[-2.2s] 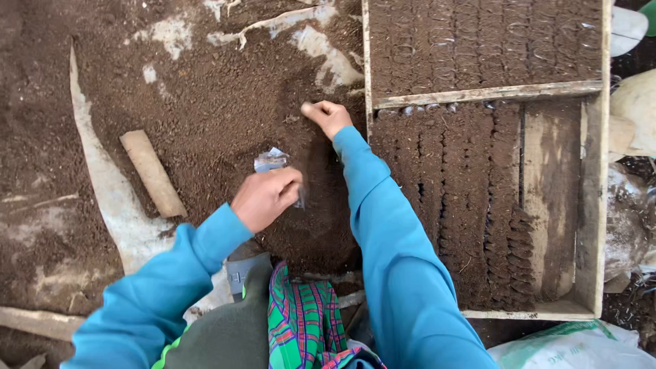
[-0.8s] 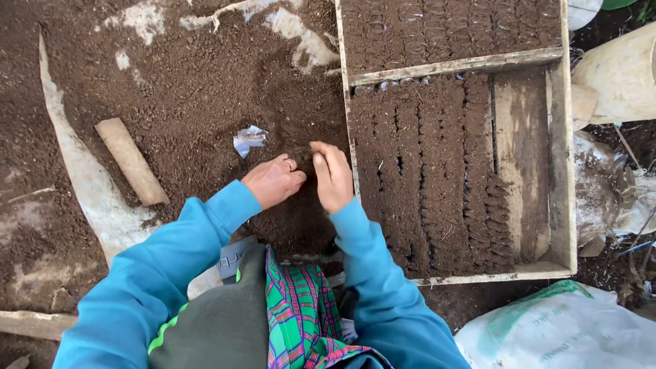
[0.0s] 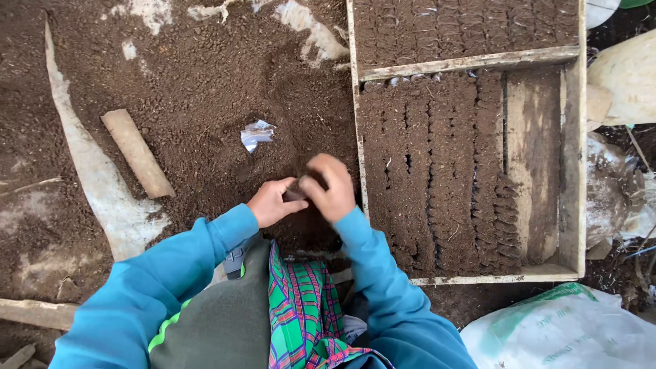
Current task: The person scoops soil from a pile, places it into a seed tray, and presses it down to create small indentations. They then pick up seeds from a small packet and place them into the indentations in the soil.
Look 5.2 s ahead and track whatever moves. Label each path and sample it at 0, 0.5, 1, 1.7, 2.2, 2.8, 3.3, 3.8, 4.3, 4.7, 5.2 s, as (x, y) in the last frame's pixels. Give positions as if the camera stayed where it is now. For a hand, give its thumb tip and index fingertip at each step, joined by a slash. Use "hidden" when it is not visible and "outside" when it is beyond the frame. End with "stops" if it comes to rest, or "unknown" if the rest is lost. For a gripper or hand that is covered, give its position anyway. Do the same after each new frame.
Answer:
small plastic seedling bag: (294, 192) (314, 189) (506, 169) hidden hidden hidden hidden hidden hidden hidden hidden
small plastic seedling bag: hidden hidden hidden hidden hidden hidden (313, 170) (296, 190) (302, 184) (302, 185) (526, 138)
left hand: (304, 203)/(305, 191) (308, 203)/(320, 159) (254, 137)/(248, 138) (255, 126)/(255, 126) (309, 179)/(306, 176) (313, 186)/(313, 184) (310, 175)/(308, 172) (300, 198)/(303, 187) (304, 196)/(310, 181) (311, 190)/(312, 175) (309, 191)/(317, 156)
right hand: (303, 178)/(308, 165) (307, 201)/(312, 165) (516, 175)/(496, 156) (309, 100)/(315, 66) (325, 113)/(308, 110) (330, 121)/(315, 111) (314, 180)/(315, 140) (300, 184)/(299, 181) (316, 146)/(326, 137) (316, 179)/(302, 172) (530, 146)/(525, 136)

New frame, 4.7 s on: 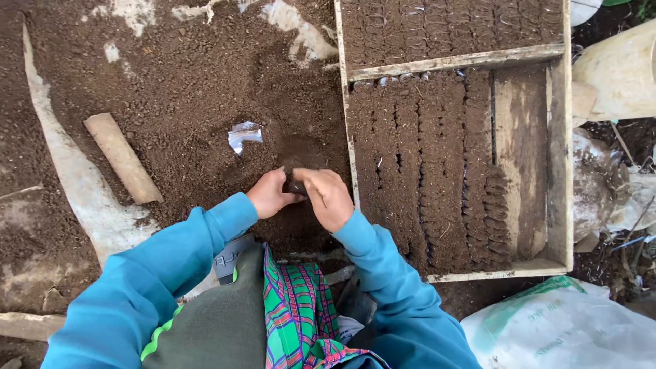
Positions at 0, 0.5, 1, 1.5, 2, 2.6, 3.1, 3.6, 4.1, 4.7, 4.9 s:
small plastic seedling bag: (295, 186) (516, 138) hidden hidden hidden hidden hidden hidden hidden hidden hidden
small plastic seedling bag: hidden (317, 166) (317, 166) (312, 161) (285, 174) (302, 175) (293, 176) hidden hidden (286, 186) (290, 186)
left hand: (305, 191)/(305, 176) (302, 192)/(310, 157) (289, 176)/(300, 160) (285, 169)/(282, 148) (279, 162)/(280, 162) (289, 165)/(293, 166) (283, 174)/(291, 173) (313, 176)/(305, 173) (293, 172)/(292, 169) (288, 199)/(289, 188) (298, 197)/(287, 198)
right hand: (309, 180)/(295, 173) (520, 146)/(516, 136) (427, 164)/(427, 148) (314, 159)/(312, 162) (299, 179)/(293, 179) (304, 134)/(308, 128) (316, 131)/(334, 121) (318, 127)/(301, 131) (320, 131)/(311, 122) (278, 193)/(287, 192) (296, 154)/(304, 147)

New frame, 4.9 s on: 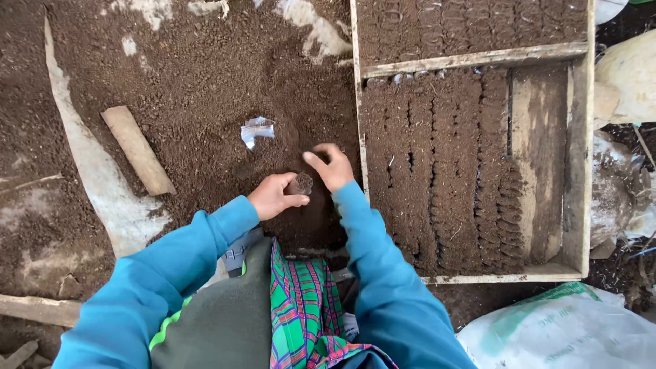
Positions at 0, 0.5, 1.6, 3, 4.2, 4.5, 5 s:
bundle of small plastic bags: (257, 130) (257, 130) (258, 130) (249, 137) (247, 143) (313, 245) outside
small plastic seedling bag: (300, 184) (334, 185) hidden hidden hidden hidden hidden
small crumpled bunch of plastic bags: hidden hidden hidden (307, 178) (261, 214) (281, 204) hidden
left hand: (308, 196)/(297, 197) (323, 202)/(340, 151) (251, 138)/(246, 140) (299, 162)/(305, 163) (259, 204)/(258, 202) (283, 186)/(283, 181) outside/(512, 327)
right hand: (306, 152)/(315, 146) (334, 194)/(337, 172) (394, 117)/(379, 103) (307, 158)/(304, 134) (254, 146)/(256, 137) (331, 231)/(322, 220) outside

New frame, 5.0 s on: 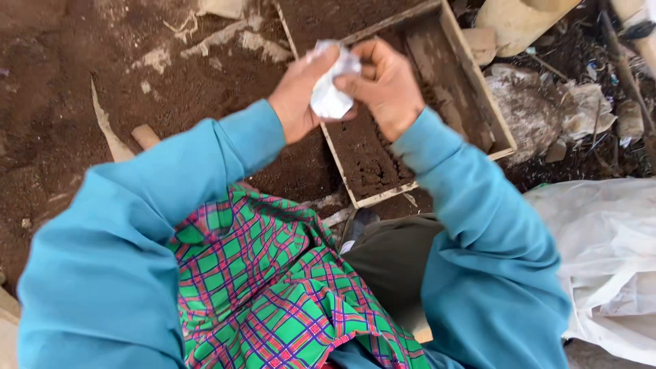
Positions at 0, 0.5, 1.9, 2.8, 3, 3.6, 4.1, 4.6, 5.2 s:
bundle of small plastic bags: (332, 82) (340, 81) (378, 54) (409, 59) (404, 76) (290, 33) (246, 141) (235, 130) (232, 119)
left hand: (335, 51)/(347, 59) (344, 100)/(345, 67) (364, 64)/(375, 62) (397, 79)/(408, 78) (396, 93)/(402, 92) (280, 40)/(268, 45) (235, 136)/(233, 131) (227, 129)/(214, 108) (231, 112)/(225, 115)
right hand: (334, 84)/(351, 58) (328, 118)/(362, 39) (375, 59)/(389, 24) (415, 58)/(419, 61) (417, 53)/(427, 74) (283, 25)/(289, 19) (244, 134)/(249, 126) (258, 141)/(243, 137) (234, 125)/(236, 106)

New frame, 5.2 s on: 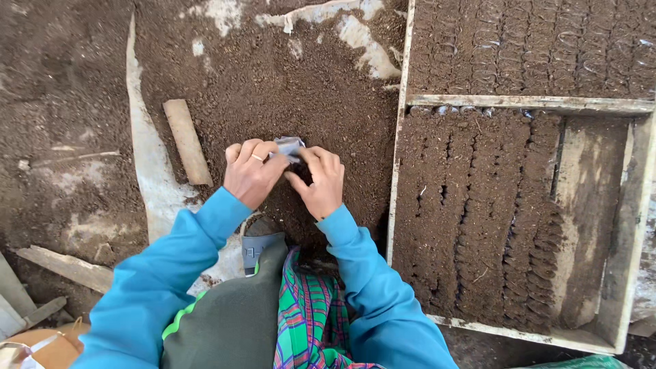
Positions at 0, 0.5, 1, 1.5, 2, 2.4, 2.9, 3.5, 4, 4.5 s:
small plastic seedling bag: hidden (297, 183) (331, 180) (336, 187) (339, 194) (342, 199) (336, 198) (571, 162) hidden hidden
left hand: (288, 163)/(279, 165) (295, 178)/(290, 179) (328, 175)/(333, 176) (350, 177)/(346, 175) (344, 183)/(343, 183) (344, 223)/(347, 193) (346, 204)/(327, 201) (285, 165)/(283, 127) (285, 135)/(280, 142) (338, 187)/(338, 183)
right hand: (286, 173)/(298, 149) (299, 183)/(298, 189) (313, 78)/(333, 97) (359, 130)/(337, 130) (383, 149)/(382, 134) (349, 207)/(366, 174) (349, 186)/(341, 180) (578, 170)/(564, 161) (493, 155)/(489, 133) (369, 105)/(342, 112)

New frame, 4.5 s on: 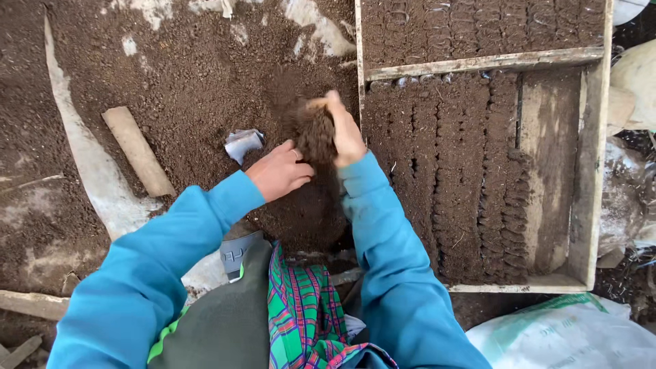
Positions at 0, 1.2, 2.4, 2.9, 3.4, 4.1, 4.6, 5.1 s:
small plastic seedling bag: hidden hidden (314, 189) (513, 137) hidden hidden hidden hidden
small plastic seedling bag: hidden hidden hidden hidden hidden hidden (343, 166) (313, 185)
left hand: (309, 178)/(309, 175) (317, 185)/(312, 181) (308, 197)/(316, 149) (255, 154)/(254, 125) (243, 143)/(234, 143) (310, 185)/(305, 180) (284, 167)/(294, 159) (308, 194)/(307, 158)
right hand: (327, 90)/(301, 101) (317, 116)/(314, 125) (311, 201)/(318, 159) (526, 137)/(507, 129) (384, 102)/(376, 84) (330, 115)/(312, 131) (340, 168)/(349, 144) (324, 183)/(314, 175)

